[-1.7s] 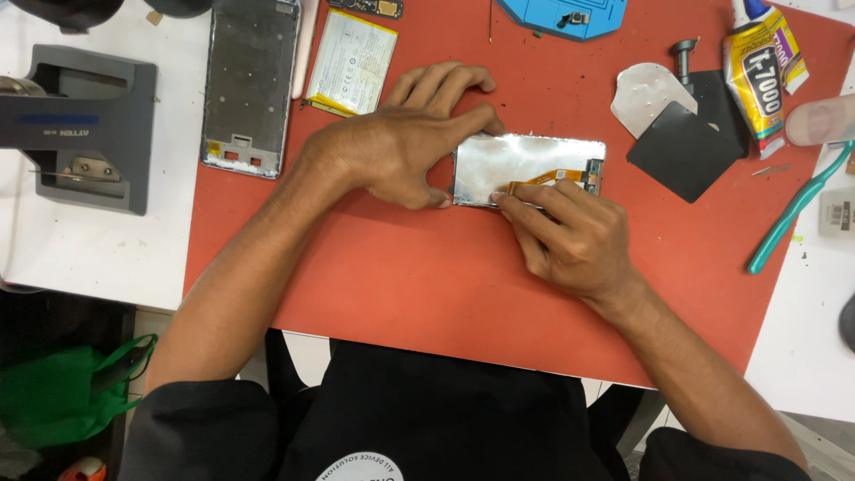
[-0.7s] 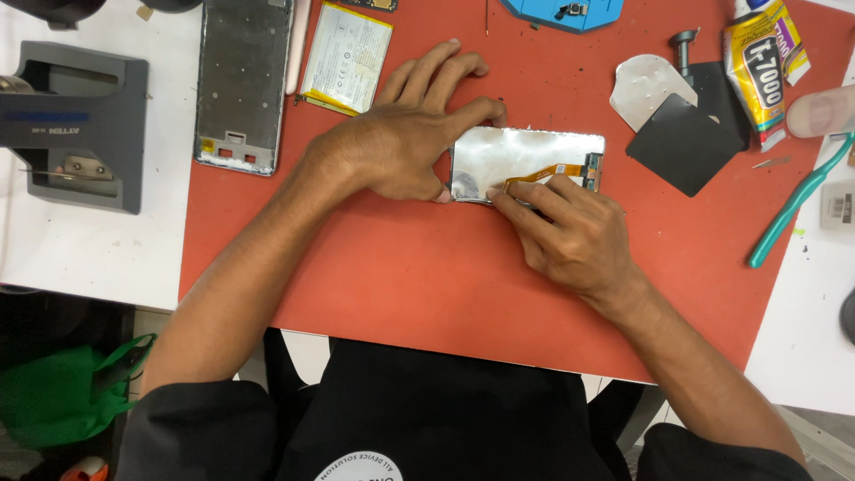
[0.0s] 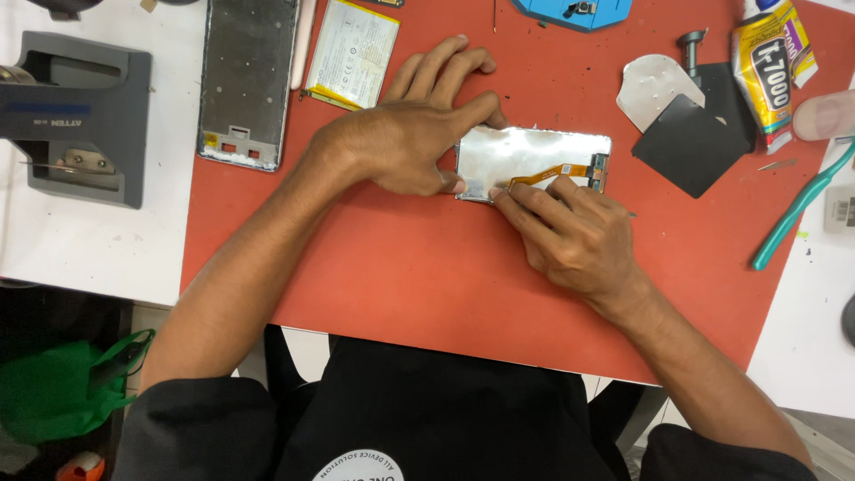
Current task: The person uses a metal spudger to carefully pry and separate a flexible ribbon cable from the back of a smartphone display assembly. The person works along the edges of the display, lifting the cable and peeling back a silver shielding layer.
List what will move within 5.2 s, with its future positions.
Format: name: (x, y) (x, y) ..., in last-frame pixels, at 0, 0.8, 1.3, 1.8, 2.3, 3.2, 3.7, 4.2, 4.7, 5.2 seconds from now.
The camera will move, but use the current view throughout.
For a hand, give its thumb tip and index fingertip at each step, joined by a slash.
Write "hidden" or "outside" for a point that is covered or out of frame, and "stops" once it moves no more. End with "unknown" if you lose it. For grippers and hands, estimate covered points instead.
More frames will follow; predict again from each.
right hand: (528, 195)/(497, 189) (515, 199)/(495, 188) (526, 197)/(495, 191) (523, 195)/(498, 191) (507, 201)/(508, 189) (504, 202)/(502, 195) (503, 203)/(500, 201) (500, 210)/(501, 195) (518, 206)/(502, 201) (506, 211)/(505, 215)

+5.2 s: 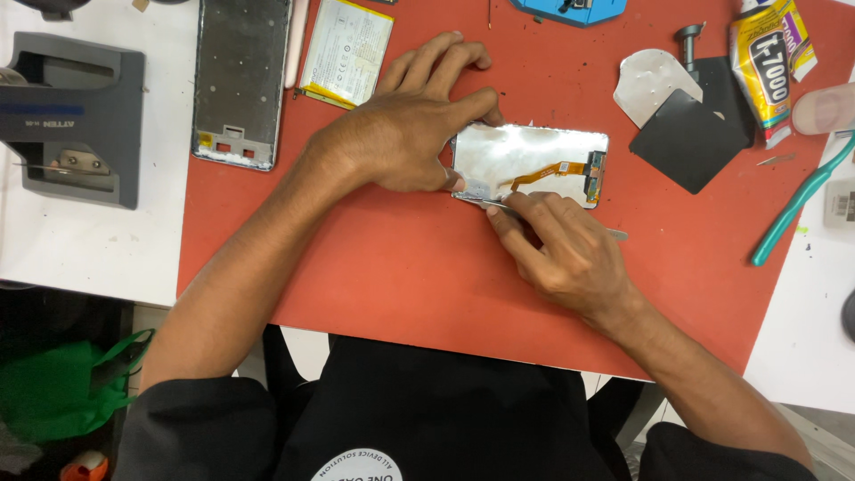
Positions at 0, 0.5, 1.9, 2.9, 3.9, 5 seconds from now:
silver-backed phone display with orange ribbon cable: (529, 166) (529, 166) (529, 166) (529, 166) (534, 163) (551, 144)
metal tweezers (spudger): (541, 216) (543, 213) (561, 207) (603, 201) (683, 179) (643, 197)
left hand: (452, 190)/(490, 128) (453, 189)/(491, 127) (453, 191)/(491, 129) (554, 171)/(574, 164) (512, 194)/(527, 115) (496, 102)/(512, 87)
right hand: (503, 207)/(502, 212) (514, 205)/(493, 192) (532, 197)/(542, 190) (560, 181)/(580, 200) (618, 171)/(624, 154) (581, 197)/(589, 168)

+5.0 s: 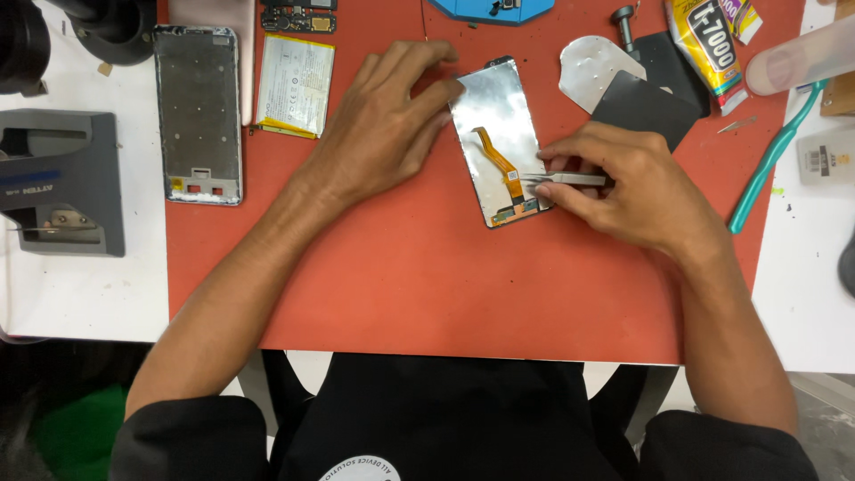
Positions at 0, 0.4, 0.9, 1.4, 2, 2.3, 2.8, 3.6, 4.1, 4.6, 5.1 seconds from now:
silver-backed phone display with orange ribbon cable: (500, 143) (497, 146) (489, 140) (472, 128) (469, 120) (456, 120) (358, 128) (459, 193) (469, 203) (475, 111) (466, 146)
metal tweezers (spudger): (598, 182) (592, 191) (572, 208) (567, 214) (590, 161) (591, 155) (572, 195) (575, 237) (584, 247) (588, 156) (571, 204)
left hand: (441, 111)/(451, 95) (481, 181)/(491, 135) (484, 215)/(514, 163) (481, 189)/(498, 148) (484, 191)/(477, 44) (470, 156)/(460, 21) (365, 113)/(334, 43) (385, 201)/(420, 157) (404, 199)/(429, 167) (405, 107)/(433, 72) (437, 159)/(439, 103)
right hand: (539, 190)/(543, 161) (547, 190)/(537, 174) (543, 218)/(532, 203) (524, 216)/(528, 209) (543, 156)/(547, 132) (531, 159)/(547, 124) (508, 182)/(522, 159) (524, 236)/(521, 216) (535, 213)/(537, 215) (542, 113)/(543, 130) (514, 184)/(521, 184)

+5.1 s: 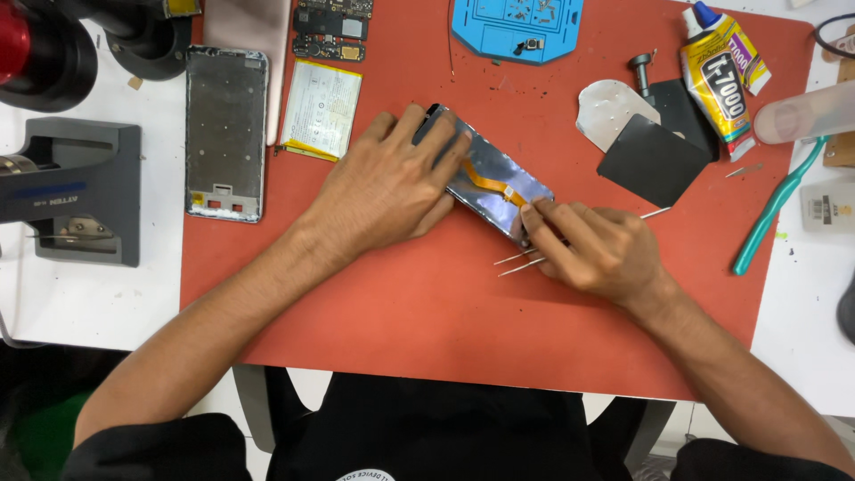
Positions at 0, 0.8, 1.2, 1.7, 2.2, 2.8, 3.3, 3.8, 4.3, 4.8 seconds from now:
metal tweezers (spudger): (584, 239) (597, 224) (595, 221) (594, 222) (596, 214) (598, 215) (598, 218) (594, 218) (572, 225) (563, 227)
left hand: (453, 186)/(459, 133) (527, 237)/(492, 122) (499, 229)/(495, 132) (504, 227)/(495, 132) (500, 226)/(495, 133) (501, 227)/(497, 132) (501, 228)/(496, 131) (499, 229)/(499, 134) (491, 237)/(499, 133) (492, 236)/(499, 135)
right hand: (529, 216)/(535, 216) (545, 244)/(549, 235) (540, 234)/(546, 229) (544, 236)/(541, 235) (538, 228)/(542, 224) (555, 223)/(541, 229) (547, 233)/(541, 232) (536, 233)/(541, 228) (529, 236)/(535, 219) (525, 238)/(533, 221)

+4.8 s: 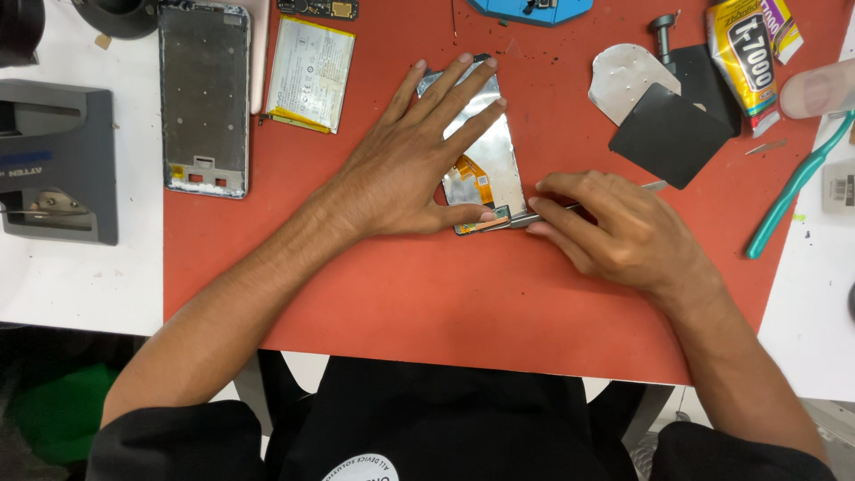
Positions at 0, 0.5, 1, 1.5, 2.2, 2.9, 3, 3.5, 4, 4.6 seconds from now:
right hand: (530, 219)/(540, 201) (527, 216)/(539, 200) (526, 220)/(538, 197) (525, 222)/(541, 199) (544, 198)/(560, 222) (518, 228)/(533, 205) (521, 222)/(534, 202) (522, 220)/(539, 208) (523, 220)/(533, 204) (538, 207)/(553, 222)

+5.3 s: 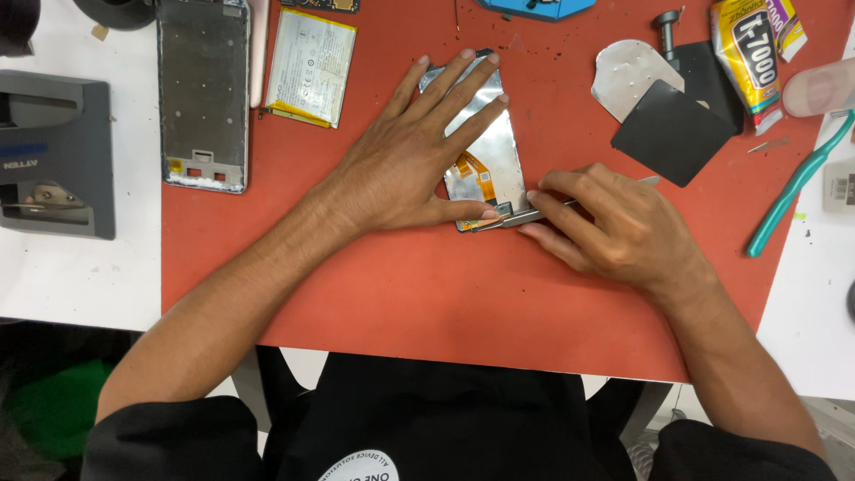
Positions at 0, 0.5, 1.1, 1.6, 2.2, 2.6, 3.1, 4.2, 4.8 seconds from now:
metal tweezers (spudger): (566, 204) (566, 205) (563, 211) (592, 203) (586, 229) (589, 204) (581, 205) (552, 230) (557, 237)
left hand: (496, 215)/(506, 99) (495, 216)/(507, 100) (497, 213)/(507, 102) (516, 201)/(528, 192) (525, 247)/(501, 244) (489, 138)/(470, 152) (409, 48)/(419, 13) (469, 230)/(500, 134) (469, 233)/(500, 134)
right hand: (520, 224)/(537, 196) (526, 219)/(537, 193) (524, 218)/(522, 207) (542, 193)/(542, 190) (528, 240)/(565, 242) (521, 213)/(559, 202) (557, 219)/(528, 187) (526, 230)/(503, 221) (526, 237)/(502, 236)

